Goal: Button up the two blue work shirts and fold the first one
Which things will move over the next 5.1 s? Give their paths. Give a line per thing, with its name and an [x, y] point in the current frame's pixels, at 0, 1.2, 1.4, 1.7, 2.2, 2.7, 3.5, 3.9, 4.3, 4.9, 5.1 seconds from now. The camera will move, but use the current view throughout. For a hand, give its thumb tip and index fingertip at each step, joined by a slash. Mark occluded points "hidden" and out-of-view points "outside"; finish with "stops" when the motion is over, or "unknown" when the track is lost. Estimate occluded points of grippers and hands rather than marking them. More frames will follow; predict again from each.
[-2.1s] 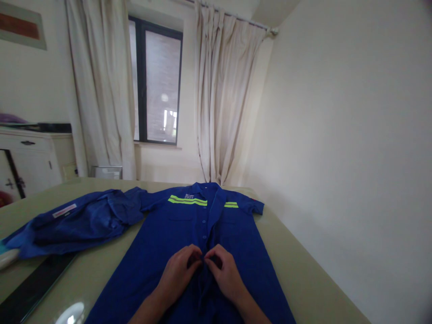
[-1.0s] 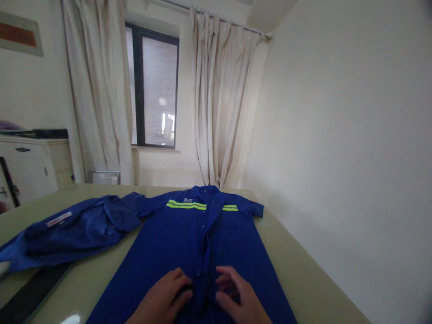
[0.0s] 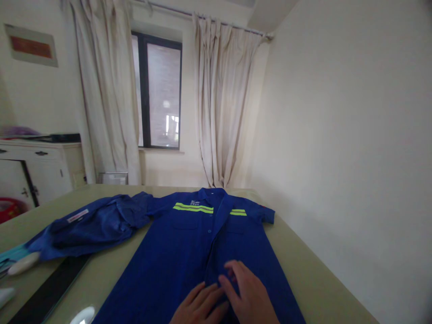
left hand: [222, 321]/[233, 300] [205, 249]/[209, 248] [204, 249]/[208, 249] [204, 248]/[208, 251] [203, 248]/[207, 250] [204, 245]/[207, 245] [203, 247]/[207, 250] [204, 246]/[209, 250] [206, 247]/[208, 247] [201, 251]/[205, 248] [201, 252]/[205, 248]
right hand: [218, 264]/[220, 256] [216, 244]/[216, 239] [215, 245]/[215, 241] [211, 246]/[210, 245] [214, 251]/[211, 248] [216, 249]/[211, 244] [213, 251]/[207, 252] [210, 245]/[207, 248] [214, 246]/[211, 249] [213, 249]/[209, 245] [210, 249]/[207, 245]

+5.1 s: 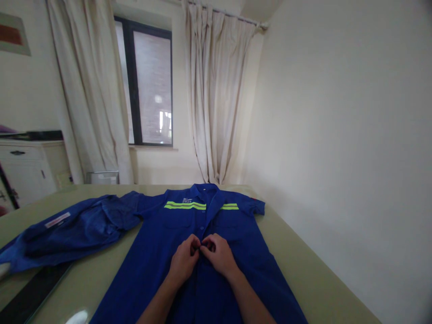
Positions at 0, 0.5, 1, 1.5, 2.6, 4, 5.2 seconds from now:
blue work shirt with neon stripes: [201, 245] [202, 244] [203, 243] [202, 244] [204, 243] [203, 251] [203, 254]
left hand: [195, 251]/[199, 247] [199, 247]/[199, 249] [198, 246]/[204, 246] [195, 247]/[198, 237] [201, 231]/[203, 233] stops
right hand: [205, 247]/[202, 244] [208, 246]/[205, 247] [206, 242]/[205, 246] [206, 237]/[206, 244] [210, 233]/[208, 233] stops

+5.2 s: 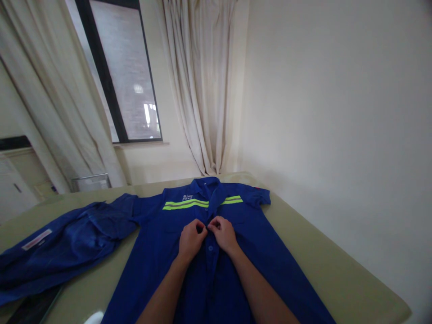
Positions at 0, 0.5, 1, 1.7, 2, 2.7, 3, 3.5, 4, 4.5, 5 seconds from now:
blue work shirt with neon stripes: [209, 248] [210, 248] [211, 261] [210, 251] stops
left hand: [204, 227]/[204, 229] [205, 226]/[207, 229] [204, 248]/[204, 231] [206, 230]/[208, 230] [204, 223]/[206, 223] stops
right hand: [210, 226]/[209, 227] [214, 223]/[209, 226] [208, 223]/[215, 224] [213, 224]/[209, 219] [212, 228]/[207, 214] [213, 230]/[205, 216] [212, 232]/[203, 218] [211, 223]/[203, 219] [209, 230]/[203, 219] [210, 227]/[206, 219] [210, 224]/[209, 221]

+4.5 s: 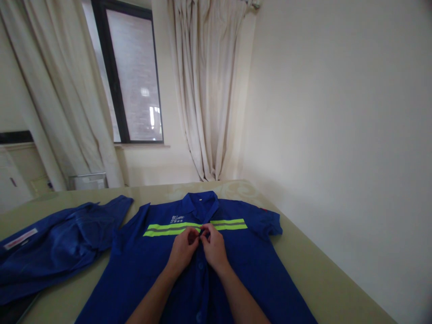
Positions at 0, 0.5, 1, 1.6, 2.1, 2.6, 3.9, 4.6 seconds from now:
blue work shirt with neon stripes: [200, 266] [200, 267] [200, 266] [199, 266] [199, 266] [199, 267] [194, 269] [195, 257]
left hand: [198, 238]/[199, 236] [197, 236]/[200, 239] [197, 240]/[201, 237] [199, 237]/[202, 235] [197, 238]/[200, 236] [198, 240]/[198, 225] [189, 238]/[194, 224] [190, 233]/[194, 221]
right hand: [203, 238]/[200, 228] [204, 234]/[203, 232] [203, 235]/[202, 229] [204, 231]/[204, 229] [205, 234]/[199, 232] [204, 230]/[204, 221] [195, 242]/[196, 232] [199, 244]/[196, 233]

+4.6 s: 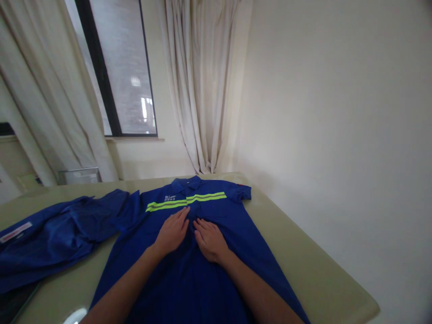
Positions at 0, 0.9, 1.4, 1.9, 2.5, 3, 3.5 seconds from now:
left hand: [186, 222]/[190, 211] [163, 217]/[164, 214] [140, 214]/[139, 217] [160, 215]/[161, 204] [161, 228]/[159, 217] [166, 232]/[163, 219] [166, 232]/[163, 221]
right hand: [196, 231]/[193, 222] [189, 290]/[195, 248] [189, 292]/[195, 250] [188, 290]/[195, 250] [190, 276]/[193, 253] [243, 202]/[249, 197] [248, 198]/[247, 188]

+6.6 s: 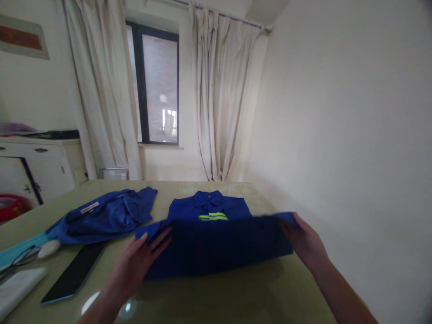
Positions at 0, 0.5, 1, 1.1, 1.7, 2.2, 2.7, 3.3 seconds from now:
blue work shirt with neon stripes: [213, 236] [209, 218] [229, 233] [230, 231] [255, 210] stops
blue work shirt with white label: [106, 215] [106, 215] [106, 215] [106, 215] [105, 214] [127, 220] [128, 221] [204, 257]
left hand: [153, 219]/[159, 215] [165, 235]/[160, 224] [192, 251]/[194, 257] [189, 228]/[191, 235] [140, 224]/[133, 215] [166, 226]/[169, 227] [157, 224]/[160, 223] [181, 225]/[181, 228]
right hand: [292, 216]/[285, 216] [239, 240]/[235, 226] [236, 222]/[231, 216] [212, 243]/[213, 227] [248, 230]/[237, 223] [230, 227]/[229, 223] [226, 231]/[223, 228] [232, 222]/[226, 219]

